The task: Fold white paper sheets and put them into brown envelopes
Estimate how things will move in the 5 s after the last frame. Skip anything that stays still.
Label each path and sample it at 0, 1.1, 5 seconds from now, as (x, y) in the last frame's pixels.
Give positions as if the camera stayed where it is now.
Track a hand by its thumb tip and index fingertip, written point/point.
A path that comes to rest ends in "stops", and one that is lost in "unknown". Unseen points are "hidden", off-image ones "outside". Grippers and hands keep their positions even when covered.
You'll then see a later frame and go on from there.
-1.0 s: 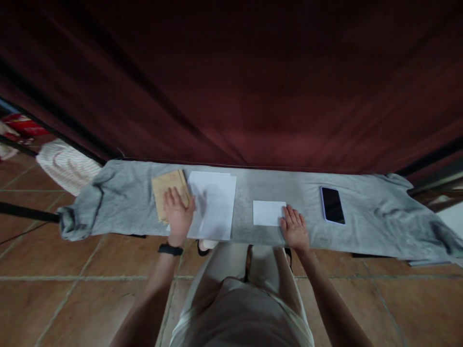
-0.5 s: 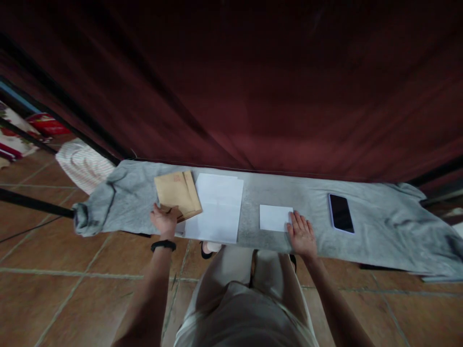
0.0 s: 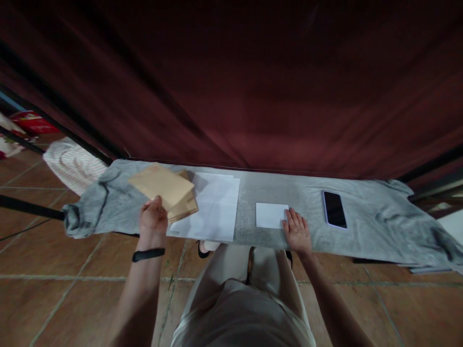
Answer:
brown envelope: (161, 185) (252, 209) (274, 268)
left hand: (165, 197)/(155, 207) (252, 225)/(246, 224) (261, 267)/(293, 264)
right hand: (285, 223)/(287, 210) (268, 223)/(265, 221) unknown

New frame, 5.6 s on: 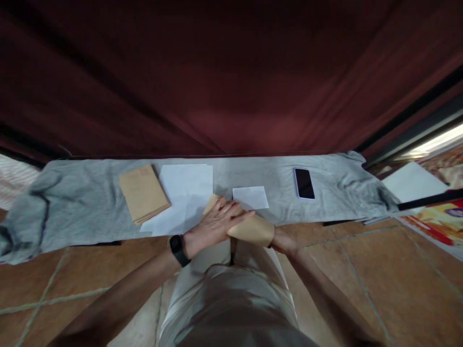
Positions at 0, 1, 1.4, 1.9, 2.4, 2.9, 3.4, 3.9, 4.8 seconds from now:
brown envelope: (240, 224) (213, 202) (211, 203) (210, 203) (209, 203) (209, 202) (219, 202) (225, 202) (244, 186)
left hand: (228, 227)/(252, 213) (216, 214)/(223, 186) (213, 216)/(217, 187) (212, 217)/(215, 188) (213, 217)/(216, 188) (213, 217)/(218, 188) (223, 217)/(226, 187) (227, 216)/(233, 188) (251, 210)/(249, 209)

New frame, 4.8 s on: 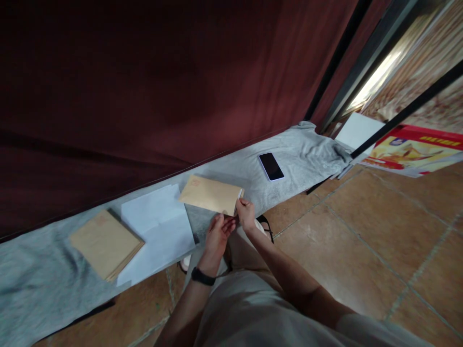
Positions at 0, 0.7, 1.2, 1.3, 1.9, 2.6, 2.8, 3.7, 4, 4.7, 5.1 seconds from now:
right hand: (237, 199)/(234, 208) (237, 206)/(234, 210) (233, 210)/(230, 201) (231, 211)/(226, 202) (231, 212)/(224, 205) (231, 211)/(225, 207) (231, 215)/(225, 209) (229, 208)/(226, 207) (221, 223)/(214, 215) (228, 225)/(224, 212) (233, 221)/(228, 209)

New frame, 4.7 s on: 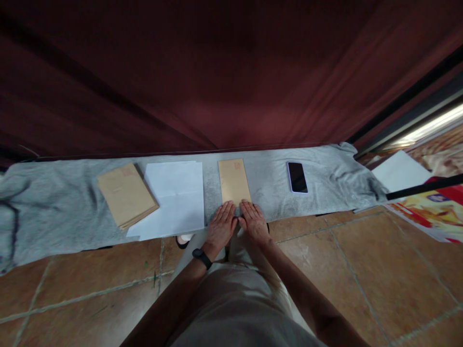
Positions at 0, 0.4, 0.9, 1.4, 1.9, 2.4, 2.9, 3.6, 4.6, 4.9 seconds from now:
right hand: (240, 219)/(239, 205) (246, 217)/(245, 204) (232, 219)/(230, 205) (248, 215)/(247, 203) (233, 219)/(233, 206) (240, 216)/(240, 205) (244, 215)/(243, 204) (242, 209)/(242, 198) (241, 212)/(237, 208) (236, 221)/(234, 206)

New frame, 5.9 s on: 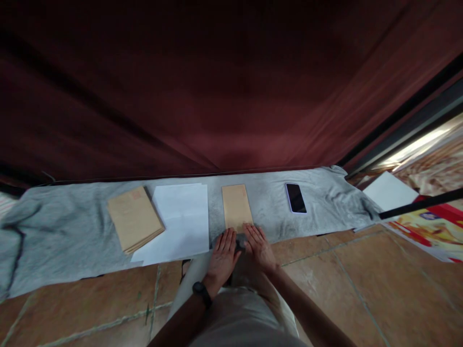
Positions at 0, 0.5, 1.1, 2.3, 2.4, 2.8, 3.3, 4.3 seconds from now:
left hand: (237, 251)/(237, 234) (243, 248)/(242, 233) (247, 246)/(249, 231) (239, 251)/(235, 234) (239, 249)/(235, 234) (239, 231)/(240, 224) (241, 226)/(239, 226) (247, 252)/(240, 233)
right hand: (246, 243)/(242, 229) (246, 217)/(245, 208) (242, 213)/(239, 204) (256, 234)/(253, 227) (253, 229)/(252, 228) (248, 223)/(247, 224) (251, 229)/(250, 222) (247, 246)/(242, 233)

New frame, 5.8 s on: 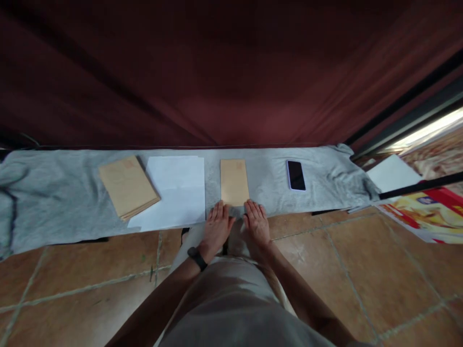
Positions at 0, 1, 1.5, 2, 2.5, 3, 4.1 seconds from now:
brown envelope: (234, 182) (261, 175) (274, 171) stops
left hand: (232, 218)/(229, 207) (245, 204)/(245, 196) (232, 208)/(237, 205) (233, 209)/(238, 205) stops
right hand: (246, 217)/(245, 204) (263, 198)/(257, 198) (278, 184)/(279, 193) (277, 183)/(280, 191) (278, 184)/(280, 191) (275, 190)/(273, 193) (263, 191)/(261, 187)

